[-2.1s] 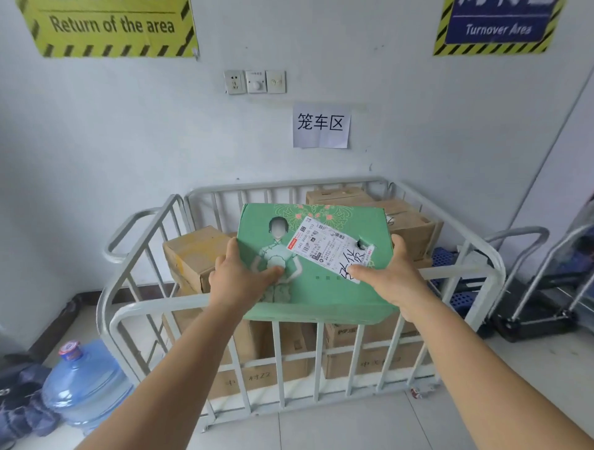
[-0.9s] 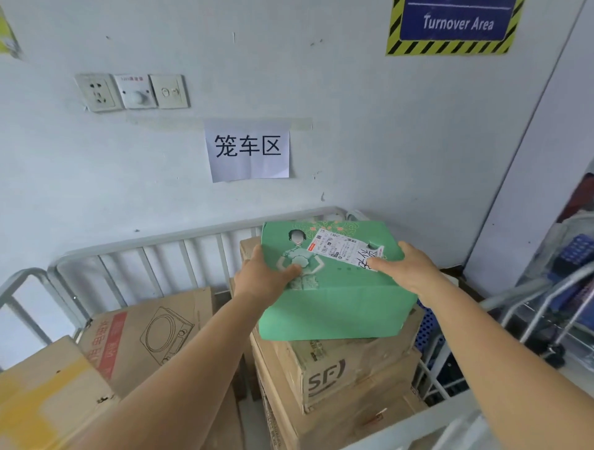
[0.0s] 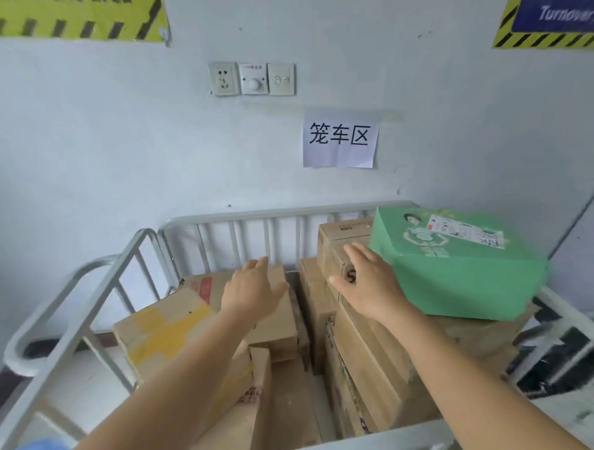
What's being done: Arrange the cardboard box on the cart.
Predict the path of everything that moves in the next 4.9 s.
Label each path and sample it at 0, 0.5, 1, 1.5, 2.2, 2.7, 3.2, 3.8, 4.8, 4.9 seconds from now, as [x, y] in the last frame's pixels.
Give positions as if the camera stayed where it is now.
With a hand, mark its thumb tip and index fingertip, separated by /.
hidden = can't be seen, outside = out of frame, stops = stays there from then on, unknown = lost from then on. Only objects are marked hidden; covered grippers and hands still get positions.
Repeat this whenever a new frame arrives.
cardboard box with yellow tape: [176, 345] [176, 345] [187, 349] [228, 285] [229, 289] [228, 290] [228, 290] [226, 289] [267, 270] [273, 270]
cardboard box with pink printed tape: [243, 408] [243, 408] [243, 408] [243, 408] [243, 408] [202, 405] [192, 390] [184, 386] stops
left hand: [284, 277]/[265, 250] [164, 361]/[136, 339] [174, 366]/[146, 367] [217, 297]/[195, 292] [215, 309]/[201, 302] [176, 379]/[150, 370] [159, 390]/[139, 386] [199, 315]/[185, 311] [250, 286]/[238, 277] [255, 287]/[243, 277]
right hand: [329, 270]/[346, 238] [228, 330]/[245, 302] [220, 344]/[238, 322] [253, 291]/[269, 276] [249, 304]/[266, 290] [238, 381]/[256, 378] [232, 362]/[247, 354] [234, 308]/[267, 295] [281, 287]/[301, 275] [286, 288]/[304, 277]

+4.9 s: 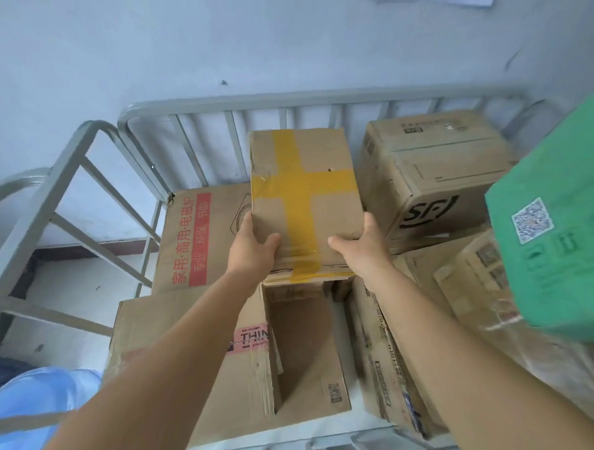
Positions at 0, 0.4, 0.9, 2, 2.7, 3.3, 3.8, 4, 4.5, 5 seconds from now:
green printed box: [552, 227] [552, 227] [552, 227] [552, 227] [552, 227] [552, 227] [552, 227] [552, 227] [552, 227] outside
cardboard box with yellow tape: [304, 202] [331, 255] [334, 307] [327, 328] [301, 344] [301, 344] [309, 324] stops
left hand: [277, 232]/[256, 212] [307, 292]/[286, 272] [310, 354]/[292, 337] [300, 388]/[277, 360] [257, 383]/[239, 330] [260, 363]/[246, 322] [302, 331]/[283, 274] [365, 307]/[340, 227] outside outside
right hand: [327, 237]/[355, 215] [362, 296]/[391, 264] [364, 363]/[386, 333] [359, 381]/[382, 339] [316, 380]/[339, 334] [302, 358]/[323, 318] [331, 333]/[357, 276] [389, 320]/[440, 241] outside outside

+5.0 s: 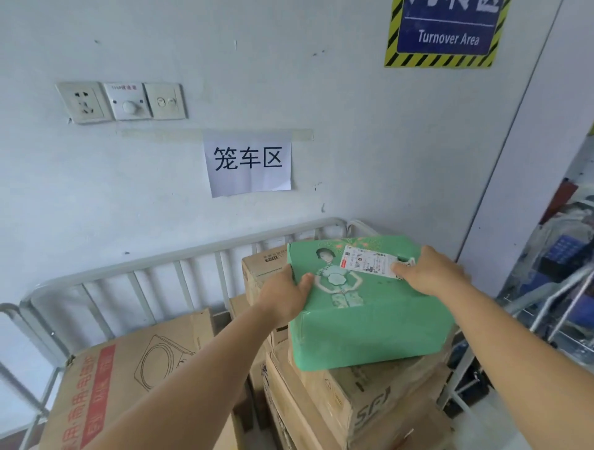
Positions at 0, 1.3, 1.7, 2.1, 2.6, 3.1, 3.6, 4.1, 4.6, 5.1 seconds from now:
green printed box: [369, 302] [106, 345] [97, 357] [94, 367] [101, 370] [97, 370] [93, 373] [77, 388] [67, 392] [67, 392]
left hand: [309, 269]/[305, 274] [52, 350]/[38, 344] [56, 371]/[35, 364] [47, 383]/[15, 378] [59, 396]/[32, 394] [74, 387]/[43, 365] [72, 389]/[36, 372] [64, 401]/[14, 393] [58, 362]/[25, 351] [159, 282]/[142, 269]
right hand: [390, 262]/[421, 259] [127, 330]/[150, 307] [113, 354]/[135, 322] [112, 355]/[126, 330] [127, 347]/[136, 322] [98, 367]/[131, 332] [87, 369]/[114, 333] [70, 382]/[87, 347] [74, 354]/[95, 323] [168, 272]/[188, 249]

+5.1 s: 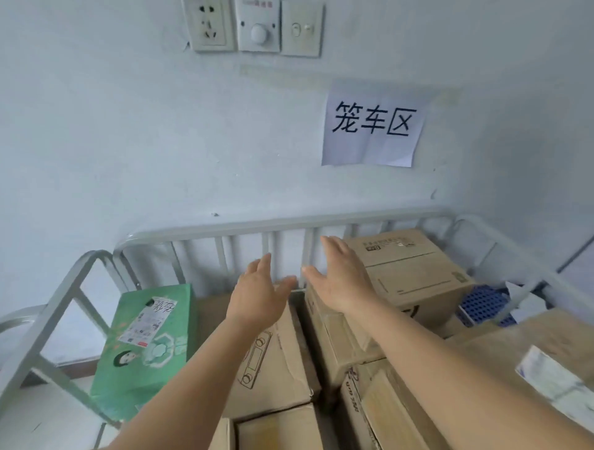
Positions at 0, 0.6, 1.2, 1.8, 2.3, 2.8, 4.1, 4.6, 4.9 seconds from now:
cardboard box with white label and handwriting: [529, 371] [529, 371] [557, 419] [380, 360] [288, 329] [258, 332] [245, 322] [238, 329] [238, 329]
left hand: [293, 271]/[266, 247] [498, 330]/[450, 301] [485, 359]/[449, 345] [304, 340]/[284, 327] [232, 351]/[214, 352] [228, 366]/[199, 365] [224, 359]/[193, 333] [259, 357]/[233, 331] [328, 350]/[304, 325]
right hand: [305, 260]/[323, 232] [498, 296]/[508, 283] [582, 371]/outside [411, 317]/[445, 288] [296, 288]/[312, 257] [257, 294]/[267, 269] [240, 364]/[248, 311] [264, 350]/[282, 312] [330, 341]/[345, 315]

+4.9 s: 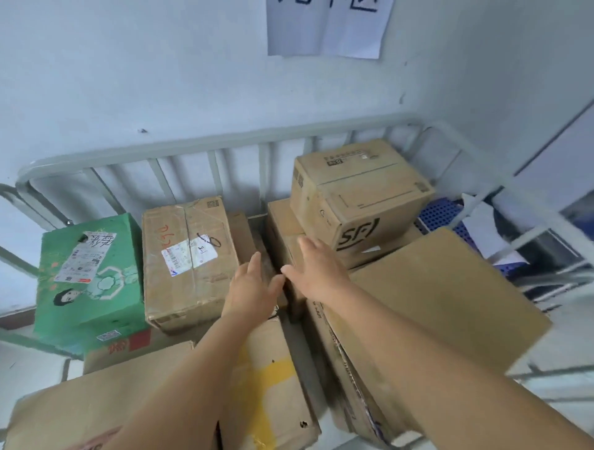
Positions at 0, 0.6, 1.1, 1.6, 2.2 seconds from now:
left hand: [282, 271]/[256, 248] [385, 297]/[348, 275] [381, 281]/[356, 265] [358, 214]/[337, 209] [354, 219]/[330, 209]
right hand: [283, 262]/[299, 234] [450, 275]/[474, 243] [458, 275]/[479, 246] [425, 193]/[439, 177] [419, 202]/[435, 188]

